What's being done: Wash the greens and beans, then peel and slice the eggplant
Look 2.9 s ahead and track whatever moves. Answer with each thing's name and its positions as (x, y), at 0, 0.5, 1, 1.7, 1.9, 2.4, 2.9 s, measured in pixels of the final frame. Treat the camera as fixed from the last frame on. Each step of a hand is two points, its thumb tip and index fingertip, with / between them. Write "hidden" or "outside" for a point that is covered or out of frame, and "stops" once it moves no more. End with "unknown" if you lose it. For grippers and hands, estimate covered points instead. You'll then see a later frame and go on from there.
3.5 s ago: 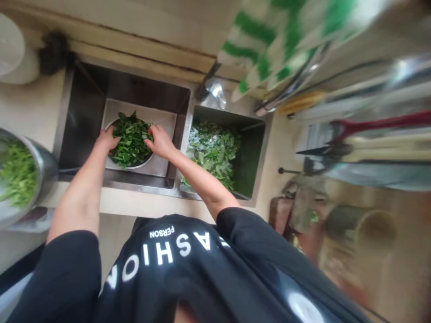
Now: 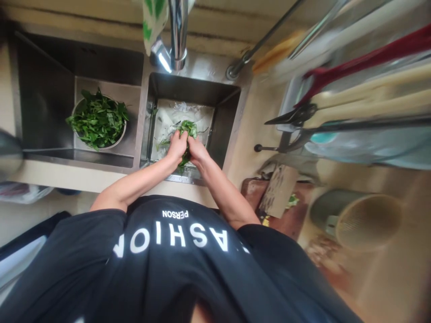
large bunch of leafy greens: (187, 140) (194, 136) (135, 112) (91, 124) (97, 124) hidden hidden
right hand: (188, 133)/(183, 130) (192, 137)/(188, 130) (152, 120)/(147, 104) (106, 127)/(107, 119) (110, 131)/(111, 121) (101, 123)/(100, 108) (126, 121)/(129, 120)

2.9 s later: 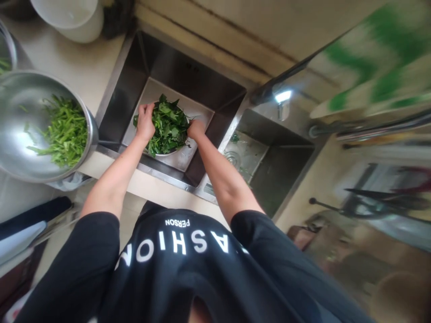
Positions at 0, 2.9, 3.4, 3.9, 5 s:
small handful of green leaves: hidden (240, 173) (225, 182) (240, 179) (216, 145)
left hand: (158, 119)/(157, 108) (238, 159)/(242, 154) (219, 186)/(224, 178) (233, 184)/(239, 171) (210, 142)/(215, 138)

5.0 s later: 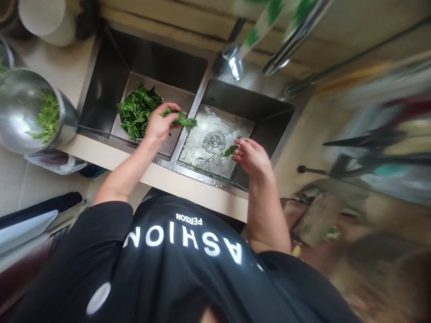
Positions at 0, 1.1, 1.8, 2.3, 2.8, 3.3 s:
left hand: (175, 117)/(177, 111) (155, 111)/(141, 94) (160, 135)/(157, 121) (165, 156)/(165, 145) (175, 155)/(174, 147) (149, 147)/(147, 142)
right hand: (235, 141)/(236, 144) (207, 160)/(206, 159) (209, 132)/(205, 132) (216, 100)/(210, 102) (186, 164)/(183, 162) (209, 127)/(207, 135)

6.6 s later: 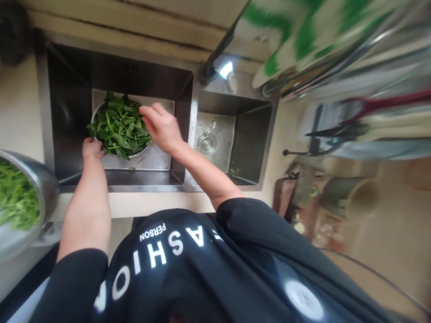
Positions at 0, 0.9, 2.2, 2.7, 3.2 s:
left hand: (104, 138)/(100, 135) (211, 180)/(216, 177) (136, 168)/(136, 164) unknown
right hand: (147, 118)/(139, 110) (203, 130)/(200, 129) (217, 163)/(212, 164) (195, 176)/(190, 178) (208, 131)/(203, 129)

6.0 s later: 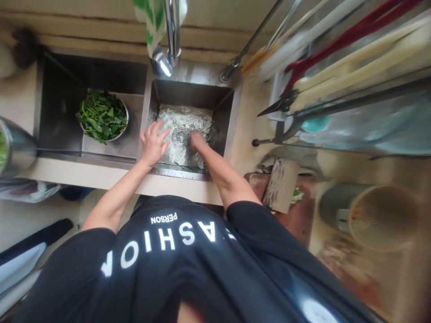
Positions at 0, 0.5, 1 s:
left hand: (170, 141)/(168, 131) (147, 147)/(139, 136) (146, 148)/(139, 137)
right hand: (191, 138)/(190, 135) (179, 140)/(181, 139) (178, 135)/(179, 133)

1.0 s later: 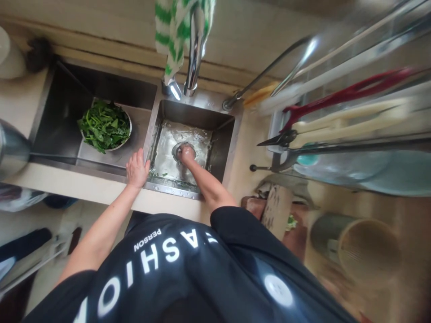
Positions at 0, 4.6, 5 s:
round metal drain stopper: (180, 152) (196, 149) (196, 149)
cleaver with a dark handle: (277, 210) (299, 206) (334, 283)
left hand: (147, 161)/(141, 149) (163, 174)/(160, 165) (213, 226)/(209, 222)
right hand: (178, 150)/(180, 148) (286, 243)/(296, 235) (273, 294)/(278, 291)

